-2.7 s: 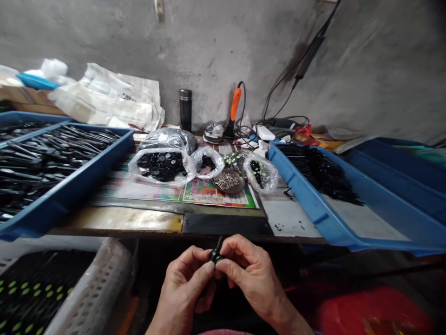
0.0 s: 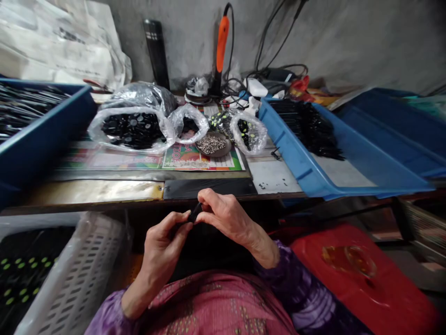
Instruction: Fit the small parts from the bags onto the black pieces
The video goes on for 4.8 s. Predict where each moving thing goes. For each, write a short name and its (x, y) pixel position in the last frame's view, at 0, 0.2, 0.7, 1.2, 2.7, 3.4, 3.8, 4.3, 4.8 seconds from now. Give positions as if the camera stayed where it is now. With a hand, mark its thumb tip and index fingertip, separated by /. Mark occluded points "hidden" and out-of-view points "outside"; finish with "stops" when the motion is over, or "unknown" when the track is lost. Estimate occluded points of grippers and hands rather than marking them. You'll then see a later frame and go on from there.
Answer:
black plastic assembly with stem: (195, 213) (194, 211) (196, 210) (191, 208) (185, 210) (187, 214) (190, 214) (187, 214) (190, 208)
left hand: (191, 224)/(192, 223) (190, 222)/(195, 221) (193, 221)/(193, 218) (192, 215)/(192, 216) (185, 218)/(187, 218) (188, 221)/(191, 220) (190, 222)/(193, 223) stops
right hand: (195, 214)/(199, 208) (196, 210)/(196, 208) (199, 207)/(199, 211) (197, 215)/(193, 213) (188, 215)/(190, 217) (191, 205)/(195, 185) (189, 212)/(192, 187) (188, 212)/(196, 196) (190, 211)/(195, 220)

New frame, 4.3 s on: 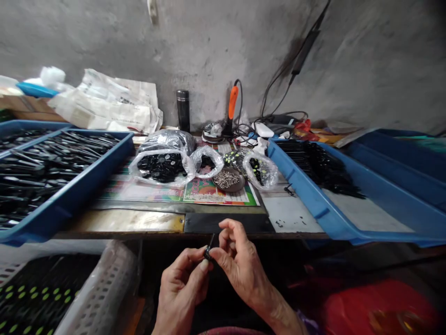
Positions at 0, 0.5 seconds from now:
right hand: (210, 248)/(216, 232) (212, 248)/(214, 259)

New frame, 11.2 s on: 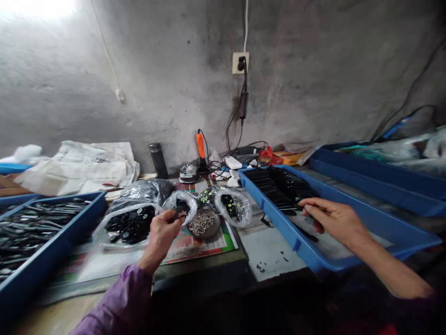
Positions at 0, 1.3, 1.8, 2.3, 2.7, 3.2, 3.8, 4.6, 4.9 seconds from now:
black plastic arm with round head: (174, 216) (175, 305) (181, 311) (180, 312) (178, 309) (179, 312) outside outside (200, 334)
black plastic arm with round head: (300, 205) (216, 311) (202, 325) outside outside outside outside outside outside
left hand: (185, 217)/(182, 221) (194, 308)/(191, 306) (199, 316)/(195, 313) (199, 323)/(194, 316) (197, 321)/(194, 320) (195, 319)/(190, 309) outside outside outside
right hand: (306, 207)/(299, 205) (212, 319)/(215, 332) outside outside outside outside outside outside outside

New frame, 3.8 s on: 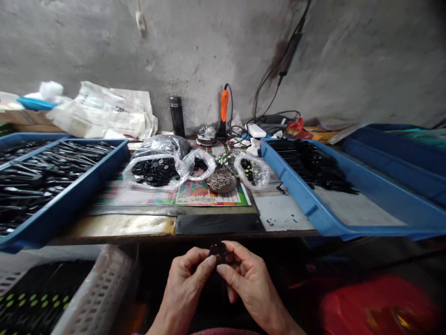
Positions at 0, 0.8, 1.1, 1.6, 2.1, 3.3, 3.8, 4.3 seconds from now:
black plastic arm with round head: (215, 252) (217, 253) (218, 252) (219, 261) (219, 263) (178, 240) (164, 239) (158, 237)
black plastic arm with round head: (221, 254) (219, 258) (219, 257) (219, 264) hidden hidden hidden hidden
left hand: (220, 257)/(224, 262) (224, 259)/(226, 262) (225, 258)/(224, 267) (225, 265)/(224, 278) (225, 265)/(221, 281) (178, 239)/(184, 249) (162, 237)/(169, 247) (157, 234)/(164, 247)
right hand: (216, 264)/(213, 255) (214, 267)/(210, 256) (218, 263)/(210, 256) (221, 255)/(225, 266) (219, 255)/(227, 269) (178, 200)/(178, 206) (166, 184)/(165, 186) (178, 184)/(176, 186)

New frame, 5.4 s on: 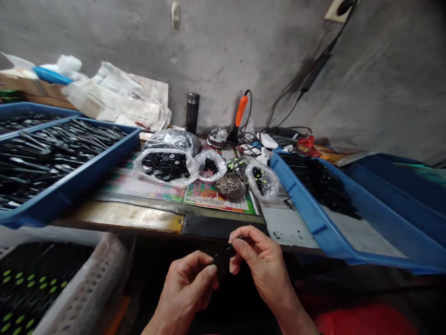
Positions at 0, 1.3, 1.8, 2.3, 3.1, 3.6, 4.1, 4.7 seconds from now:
black plastic arm with round head: (218, 260) (226, 270) (223, 271) (221, 248) (210, 243) (203, 240) stops
black plastic arm with round head: (217, 263) (224, 273) (222, 274) (220, 250) (209, 245) (201, 241) stops
small black round cap: (229, 249) (229, 268) (225, 270) (222, 247) (211, 243) (203, 240) stops
left hand: (222, 262)/(215, 278) (233, 271)/(227, 290) (232, 272)/(223, 291) (225, 253)/(217, 267) unknown
right hand: (232, 239)/(231, 244) (228, 254)/(226, 265) (224, 255)/(224, 268) (234, 228)/(229, 230) (232, 199)/(230, 192) (233, 197)/(229, 194) (233, 197)/(229, 197) (230, 196)/(226, 196)

